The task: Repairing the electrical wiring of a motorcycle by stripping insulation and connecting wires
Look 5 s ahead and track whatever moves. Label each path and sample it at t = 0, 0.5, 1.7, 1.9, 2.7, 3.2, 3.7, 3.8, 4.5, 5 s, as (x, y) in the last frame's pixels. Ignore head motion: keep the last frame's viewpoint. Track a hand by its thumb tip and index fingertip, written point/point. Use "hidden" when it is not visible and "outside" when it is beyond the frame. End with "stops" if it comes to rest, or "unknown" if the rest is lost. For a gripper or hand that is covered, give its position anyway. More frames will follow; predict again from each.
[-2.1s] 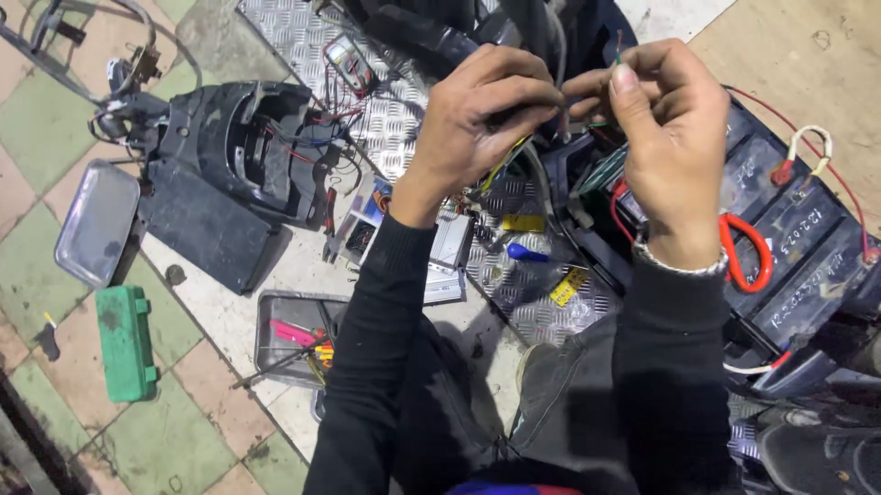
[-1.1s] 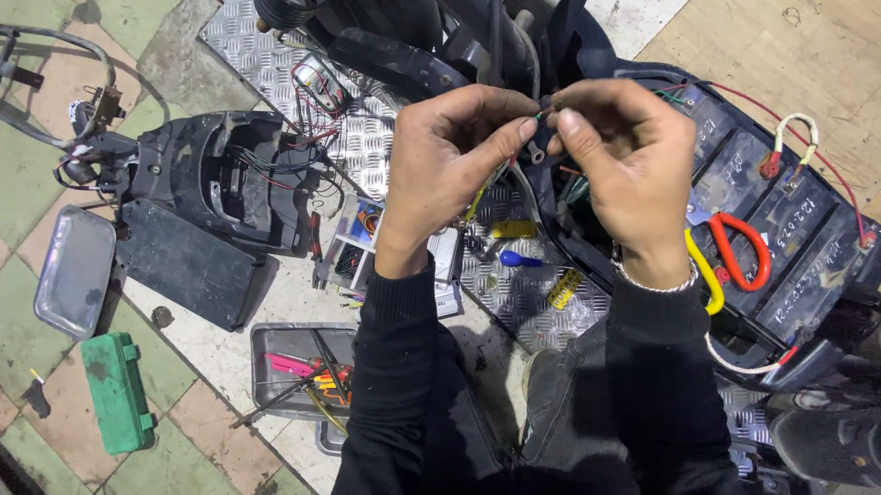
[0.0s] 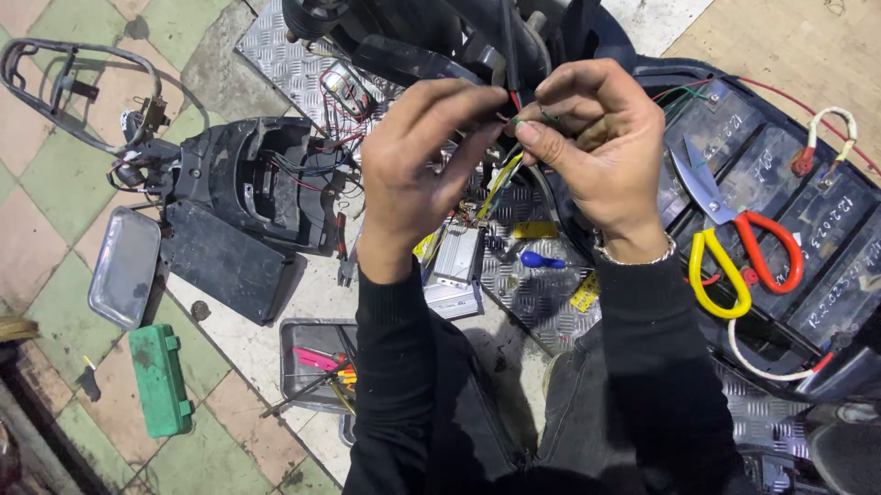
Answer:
bundle of green and yellow wires: (518, 138) (517, 140) (533, 138) (520, 143) (537, 135) (541, 124) (542, 122) (537, 122) (528, 131) (528, 135)
left hand: (499, 128)/(494, 92) (493, 136)/(495, 128) (403, 144)/(405, 120) (494, 138)/(503, 100) (508, 119)/(502, 87) (539, 113)/(537, 96) (534, 114)/(536, 98) (531, 115)/(536, 100) (533, 121)/(532, 99) (535, 125)/(531, 106)
right hand: (520, 133)/(547, 90) (514, 133)/(543, 89) (543, 122)/(579, 85) (525, 134)/(556, 99) (562, 106)/(598, 69) (565, 106)/(578, 81) (571, 102)/(565, 82) (563, 107)/(559, 85) (546, 118)/(545, 107) (543, 112)/(547, 111)

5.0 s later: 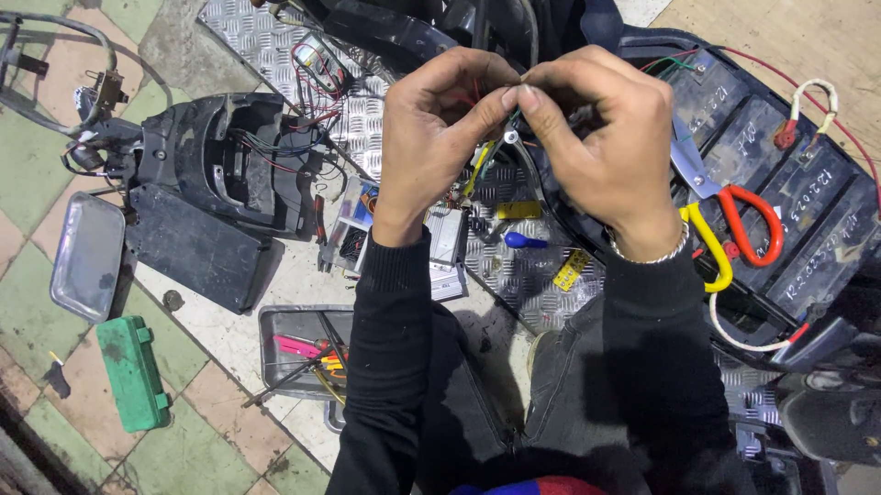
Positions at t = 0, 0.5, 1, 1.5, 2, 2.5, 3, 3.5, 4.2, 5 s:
bundle of green and yellow wires: (512, 113) (514, 109) (524, 98) (514, 111) (501, 131) (495, 137) (488, 138) (492, 136) (494, 137) (486, 139)
left hand: (520, 103)/(515, 81) (519, 97)/(513, 82) (517, 89)/(517, 63) (504, 90)/(507, 65) (496, 112)/(491, 90) (490, 127)/(482, 113) (471, 128)/(468, 116) (471, 132)/(473, 117) (476, 119)/(476, 95) (457, 133)/(473, 108)
right hand: (528, 88)/(532, 87) (526, 73)/(533, 82) (538, 71)/(536, 80) (522, 88)/(520, 71) (510, 117)/(504, 112) (503, 127)/(489, 121) (497, 135)/(486, 120) (505, 118)/(493, 116) (495, 126)/(490, 113) (490, 123)/(483, 114)

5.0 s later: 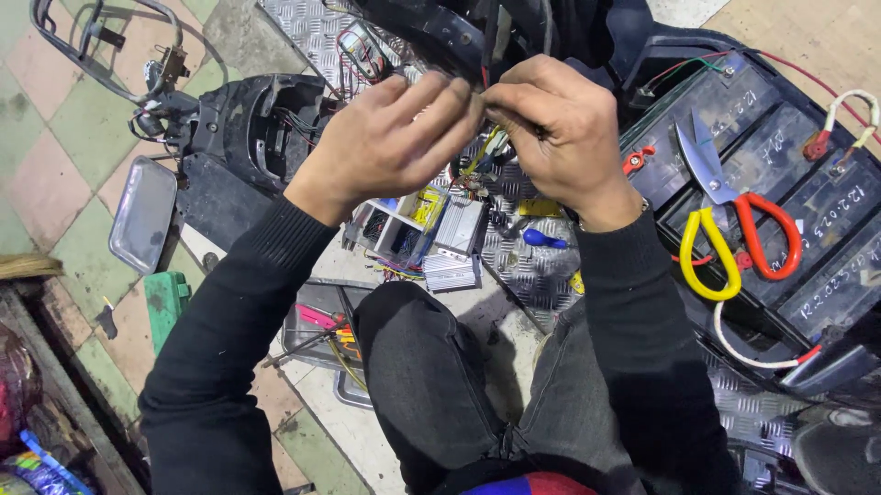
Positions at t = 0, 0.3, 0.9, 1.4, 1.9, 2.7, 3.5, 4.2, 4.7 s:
bundle of green and yellow wires: (487, 121) (482, 124) (481, 125) (484, 119) (483, 121) (494, 134) (513, 149) (496, 155) (496, 156)
left hand: (460, 114)/(476, 90) (459, 108)/(454, 121) (464, 123)/(463, 118) (465, 118)/(467, 100) (453, 113)/(464, 97) (475, 141)/(474, 139) (504, 152)/(508, 158) (485, 163)/(483, 161) (488, 189)/(479, 184)
right hand: (492, 107)/(485, 97) (492, 108)/(478, 99) (490, 109)/(476, 101) (490, 112)/(477, 103) (487, 110)/(477, 101) (490, 160)/(487, 157) (514, 169)/(508, 176) (477, 224)/(481, 211) (468, 217)/(475, 232)

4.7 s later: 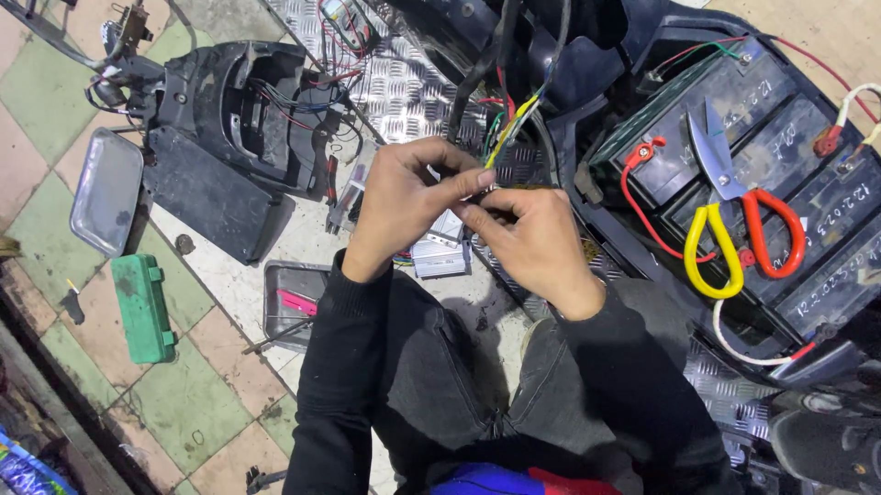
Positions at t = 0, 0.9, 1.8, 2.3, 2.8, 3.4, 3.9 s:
bundle of green and yellow wires: (498, 143) (466, 98) (474, 118) stops
left hand: (490, 180)/(480, 173) (439, 108)/(437, 89) (457, 124)/(459, 106) (460, 120)/(454, 100) (456, 119)/(452, 109) stops
right hand: (466, 209)/(473, 225) (480, 89)/(474, 77) (482, 112)/(480, 100) (495, 111)/(487, 94) (485, 114)/(487, 101) stops

